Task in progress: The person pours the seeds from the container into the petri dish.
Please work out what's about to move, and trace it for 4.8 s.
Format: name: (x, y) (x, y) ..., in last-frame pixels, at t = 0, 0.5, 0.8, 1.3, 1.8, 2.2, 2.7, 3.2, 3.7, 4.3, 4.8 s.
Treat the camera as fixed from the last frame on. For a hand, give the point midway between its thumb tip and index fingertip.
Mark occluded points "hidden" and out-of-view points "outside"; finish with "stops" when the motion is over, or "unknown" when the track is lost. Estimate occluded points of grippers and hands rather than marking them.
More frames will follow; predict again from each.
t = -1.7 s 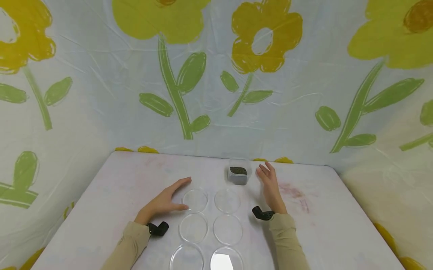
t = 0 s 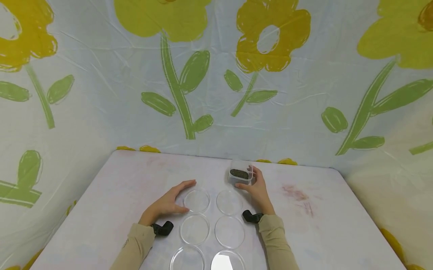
clear plastic seed container: (241, 173) (242, 172) (240, 170) (230, 168) (219, 173) (215, 175) (213, 178) (210, 179) stops
right hand: (251, 175) (251, 174) (251, 170) (241, 168) (231, 172) (230, 175) (225, 175) (224, 177) stops

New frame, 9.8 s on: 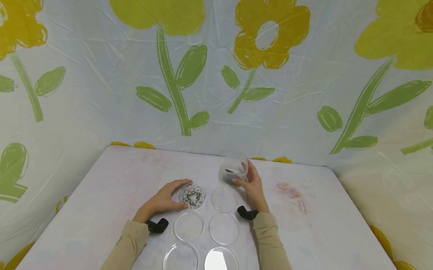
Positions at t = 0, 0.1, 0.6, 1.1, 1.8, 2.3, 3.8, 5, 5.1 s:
clear petri dish lid: (224, 200) (224, 200) (224, 200) (224, 200) (224, 200) (224, 199) (219, 197) (212, 191) (211, 190)
right hand: (247, 170) (247, 170) (248, 170) (256, 176) (241, 197) (238, 199) (229, 193) (219, 187) (218, 186)

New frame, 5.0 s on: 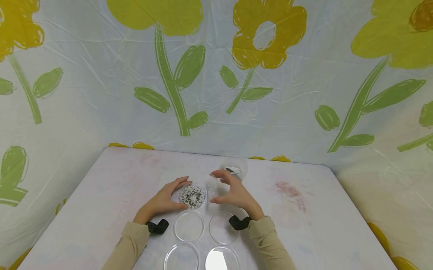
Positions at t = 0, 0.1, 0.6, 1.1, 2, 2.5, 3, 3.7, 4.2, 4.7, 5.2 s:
clear petri dish lid: (212, 191) (211, 190) (206, 188) (199, 187) (192, 189) (191, 192) (190, 192) (190, 193) stops
right hand: (219, 187) (218, 186) (213, 185) (207, 185) (197, 189) (194, 191) (193, 193) (193, 190) (205, 175) (235, 156) (257, 161)

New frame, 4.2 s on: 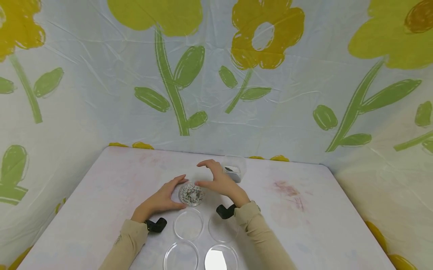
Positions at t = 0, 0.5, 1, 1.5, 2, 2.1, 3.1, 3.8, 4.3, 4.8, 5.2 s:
clear plastic seed container: (233, 170) (233, 170) (233, 170) (233, 170) (233, 169) (233, 169) (236, 169) (226, 177) (216, 186) (210, 191) (205, 194)
left hand: (192, 191) (182, 201) (185, 217) (187, 219) stops
right hand: (204, 174) (234, 155) (256, 160) (248, 167) (243, 167) (243, 167) (245, 168) (234, 177) (225, 186) (218, 190) (216, 192)

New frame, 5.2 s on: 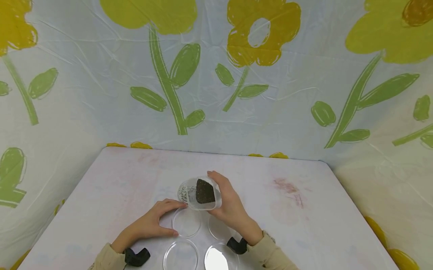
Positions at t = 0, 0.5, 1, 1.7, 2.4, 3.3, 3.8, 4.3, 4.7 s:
clear plastic seed container: (204, 194) (201, 196) (200, 198) (200, 200) stops
right hand: (214, 191) (211, 193) (206, 195) stops

